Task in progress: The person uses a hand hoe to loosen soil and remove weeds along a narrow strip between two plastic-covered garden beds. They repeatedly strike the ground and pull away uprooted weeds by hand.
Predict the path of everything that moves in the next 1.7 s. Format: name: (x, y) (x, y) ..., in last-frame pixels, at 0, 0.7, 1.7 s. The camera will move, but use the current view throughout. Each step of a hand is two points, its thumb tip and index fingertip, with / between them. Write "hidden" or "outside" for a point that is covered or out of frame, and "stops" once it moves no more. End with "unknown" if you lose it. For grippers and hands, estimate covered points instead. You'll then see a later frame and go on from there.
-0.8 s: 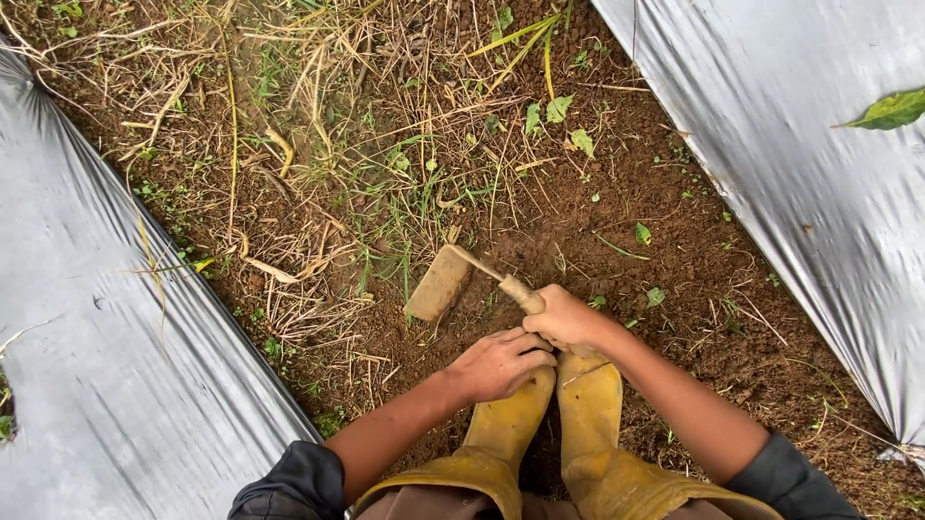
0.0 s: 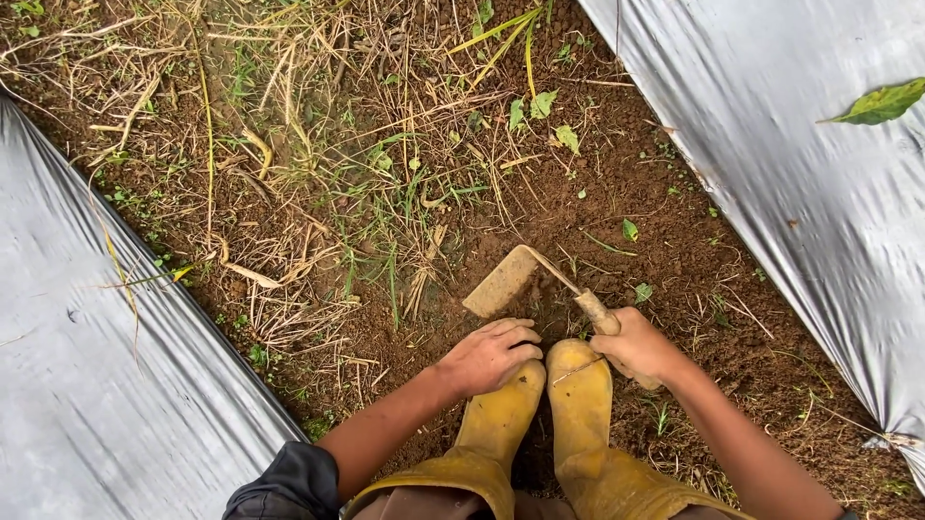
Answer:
hand hoe with wooden handle: (558, 274) (653, 302) (567, 247)
left hand: (528, 357)/(534, 357) (538, 356)/(566, 355) (513, 350)/(522, 348)
right hand: (598, 348)/(602, 351) (679, 386)/(700, 394) (597, 324)/(606, 330)

